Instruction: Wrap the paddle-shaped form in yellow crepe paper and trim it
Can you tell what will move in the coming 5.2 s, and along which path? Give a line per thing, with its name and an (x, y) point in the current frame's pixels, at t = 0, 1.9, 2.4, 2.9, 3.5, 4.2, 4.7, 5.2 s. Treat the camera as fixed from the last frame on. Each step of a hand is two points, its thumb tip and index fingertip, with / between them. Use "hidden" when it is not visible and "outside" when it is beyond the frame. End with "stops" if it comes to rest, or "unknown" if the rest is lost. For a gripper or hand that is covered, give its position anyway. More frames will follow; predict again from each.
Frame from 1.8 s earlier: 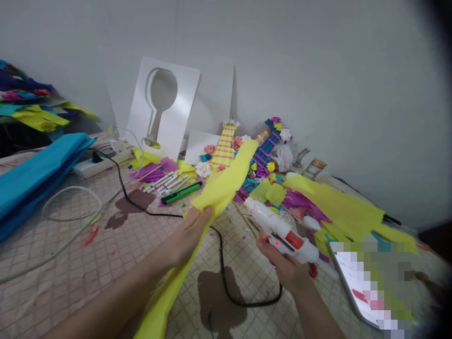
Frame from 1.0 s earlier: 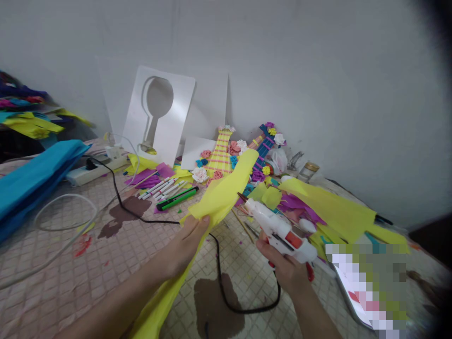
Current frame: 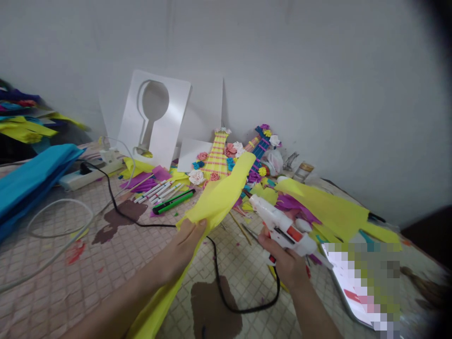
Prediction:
paddle-shaped form covered in yellow crepe paper: (201, 226) hidden (170, 225) (159, 228) (180, 233) (224, 234) (225, 228) (225, 226)
white hot glue gun: (281, 229) (265, 233) (242, 235) (213, 239) stops
right hand: (262, 237)/(261, 245) (251, 246)/(254, 246) (233, 225)/(226, 228) (240, 225)/(240, 226) (228, 227)/(215, 223) (240, 229)/(244, 209) (240, 229)/(247, 209) (239, 229)/(250, 207)

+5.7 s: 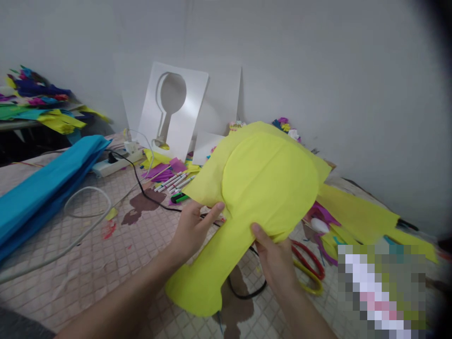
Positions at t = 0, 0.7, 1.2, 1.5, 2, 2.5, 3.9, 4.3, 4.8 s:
paddle-shaped form covered in yellow crepe paper: (242, 218) (248, 218) (247, 218) (248, 218) (260, 219) (254, 230) (247, 232) (249, 233) (251, 230)
left hand: (223, 205)/(225, 207) (213, 210)/(217, 203) (221, 212)/(233, 214) (226, 221)/(228, 226) (225, 208)/(240, 196) (233, 228)/(251, 220) unknown
right hand: (254, 225)/(263, 205) (261, 223)/(274, 204) (260, 224)/(274, 203) (259, 225)/(274, 204) (275, 224)/(282, 203) (271, 231)/(271, 206) (266, 235)/(264, 209) (262, 236)/(263, 213) (269, 233)/(273, 208)

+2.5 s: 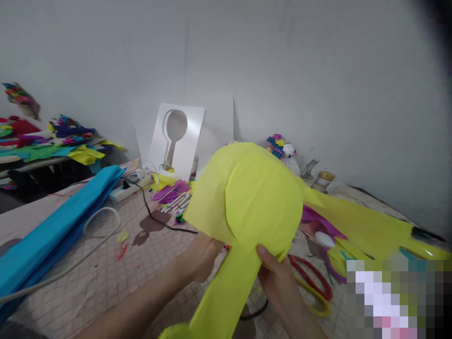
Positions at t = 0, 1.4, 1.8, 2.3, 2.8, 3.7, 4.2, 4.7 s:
right hand: (260, 245)/(263, 222) (254, 249)/(256, 225) (253, 250)/(256, 229) (258, 247)/(265, 224) (255, 250)/(259, 227) (256, 247)/(261, 228) (257, 246)/(262, 227) (257, 245)/(264, 224)

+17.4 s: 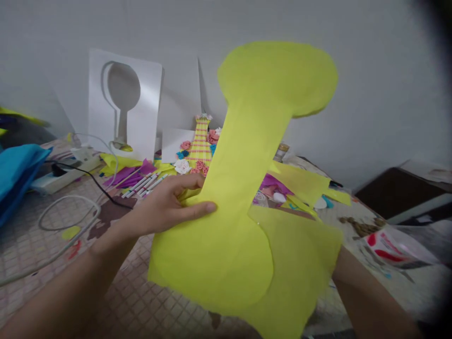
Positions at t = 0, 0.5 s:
paddle-shaped form covered in yellow crepe paper: (238, 184) (226, 180)
left hand: (208, 209)/(215, 201) (209, 193)/(212, 186)

